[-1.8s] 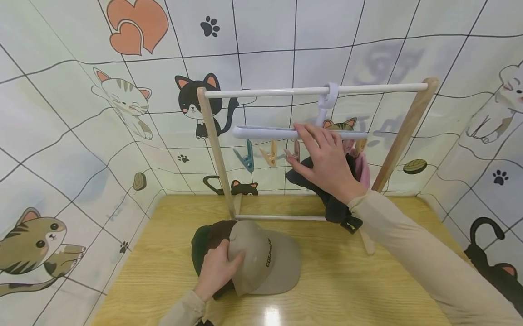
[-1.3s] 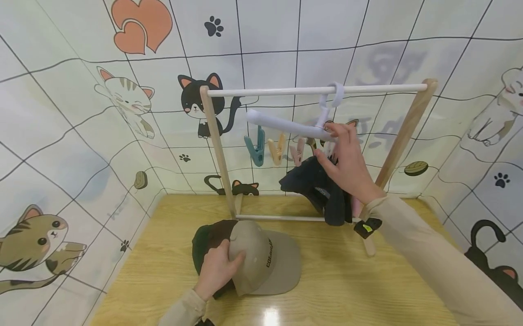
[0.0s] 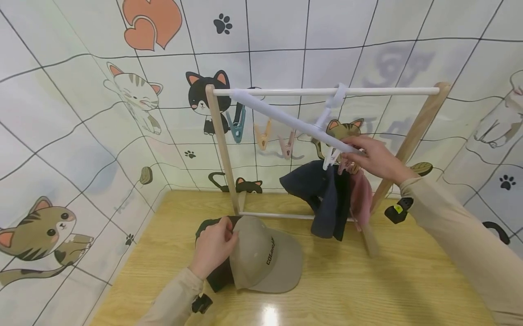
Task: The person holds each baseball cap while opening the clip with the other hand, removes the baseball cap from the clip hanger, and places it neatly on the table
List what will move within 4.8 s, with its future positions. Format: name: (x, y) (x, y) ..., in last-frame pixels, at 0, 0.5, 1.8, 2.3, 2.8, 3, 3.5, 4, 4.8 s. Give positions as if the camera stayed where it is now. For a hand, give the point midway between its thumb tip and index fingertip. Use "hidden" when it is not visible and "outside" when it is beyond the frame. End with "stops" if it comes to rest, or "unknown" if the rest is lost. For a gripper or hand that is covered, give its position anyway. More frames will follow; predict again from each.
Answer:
lavender clip hanger: (304, 126) (293, 131) (294, 137) (293, 137) (293, 137) (291, 135) (288, 129) stops
navy baseball cap: (319, 195) (319, 195) (319, 195) (324, 199) (323, 206) (323, 212) (320, 213) (314, 206) (311, 207)
left hand: (236, 232) (239, 228) (296, 210) (327, 192) (331, 185) (328, 183) (323, 180) (318, 183) (316, 181)
right hand: (346, 149) (342, 149) (350, 143) (351, 145) (348, 147) (345, 148) (340, 153) (336, 159) (319, 151)

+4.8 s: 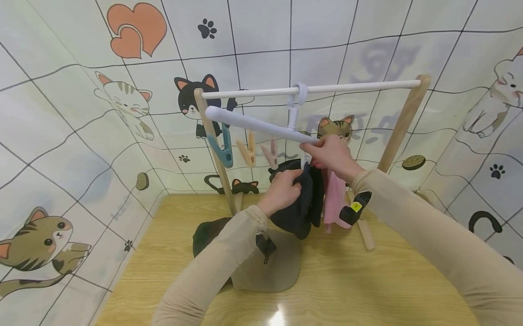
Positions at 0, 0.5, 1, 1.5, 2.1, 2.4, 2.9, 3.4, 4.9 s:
navy baseball cap: (296, 207) (293, 206) (296, 206) (297, 229) (291, 234) (287, 236) (282, 241) (282, 250) (281, 254)
left hand: (307, 180) (304, 181) (302, 183) (298, 199) (291, 208) (285, 214) (278, 220) (266, 234) (253, 232)
right hand: (309, 150) (307, 150) (307, 149) (305, 149) (306, 151) (305, 152) (306, 153) (306, 153) (336, 146)

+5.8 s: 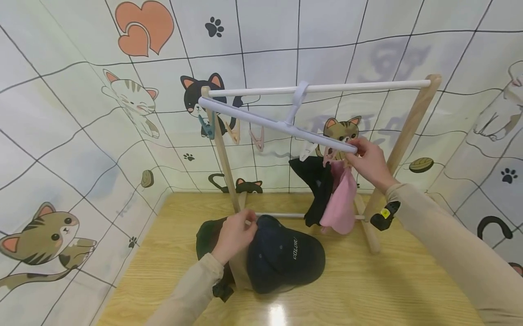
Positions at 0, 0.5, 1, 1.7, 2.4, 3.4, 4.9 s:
lavender clip hanger: (283, 128) (279, 129) (273, 131) (268, 132) (266, 133) (264, 133) (276, 126)
black baseball cap: (317, 186) (317, 186) (317, 186) (306, 189) (301, 199) (310, 212) (309, 225)
left hand: (259, 222) (263, 218) (280, 211) (311, 196) (307, 180) (322, 184) (314, 197)
right hand: (351, 148) (351, 146) (347, 145) (342, 147) (342, 149) (327, 154) (319, 155)

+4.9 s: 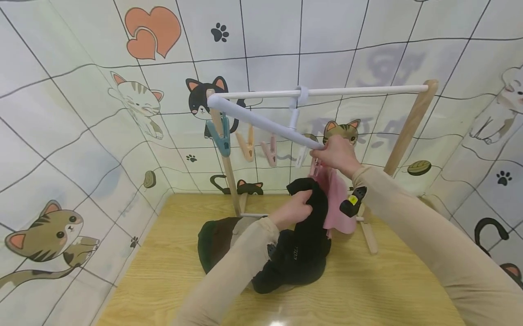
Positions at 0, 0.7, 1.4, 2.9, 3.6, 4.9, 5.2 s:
lavender clip hanger: (278, 128) (282, 130) (290, 127) (283, 123) (282, 130) (261, 136) (260, 136)
black baseball cap: (311, 224) (306, 236) (303, 246) (311, 260) stops
pink baseball cap: (337, 202) (337, 202) (337, 202) (337, 202) (337, 202) (324, 196) (327, 198)
left hand: (315, 197) (306, 210) (298, 224) (277, 223) (295, 219) (334, 204) (337, 193)
right hand: (320, 157) (333, 159) (332, 153) (332, 158) (344, 156) (332, 152) (330, 153)

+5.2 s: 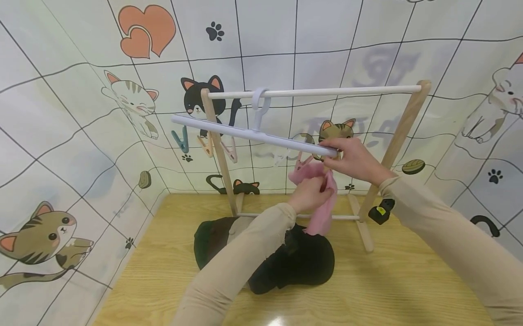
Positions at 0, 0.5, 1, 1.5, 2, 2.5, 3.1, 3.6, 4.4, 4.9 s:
lavender clip hanger: (256, 136) (258, 136) (259, 135) (261, 136) (263, 136) (266, 137) (272, 135) stops
pink baseball cap: (321, 197) (324, 209) (330, 209) (329, 209) (330, 206) (329, 214) (328, 231) (324, 234) (319, 247) (315, 251)
left hand: (332, 193) (334, 187) (342, 184) (341, 183) (341, 182) (338, 191) (331, 205) (322, 208) (307, 231) (293, 240)
right hand: (326, 153) (333, 147) (341, 155) (343, 154) (342, 149) (340, 145) (345, 143) (343, 143) (342, 148) (341, 150)

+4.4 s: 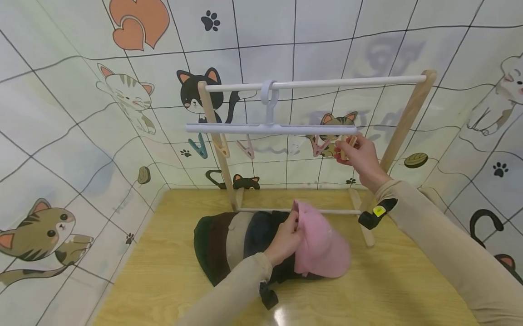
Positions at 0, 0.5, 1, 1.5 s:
left hand: (307, 226) (293, 236) (292, 249) (278, 237)
right hand: (343, 142) (342, 144) (343, 148) (359, 166)

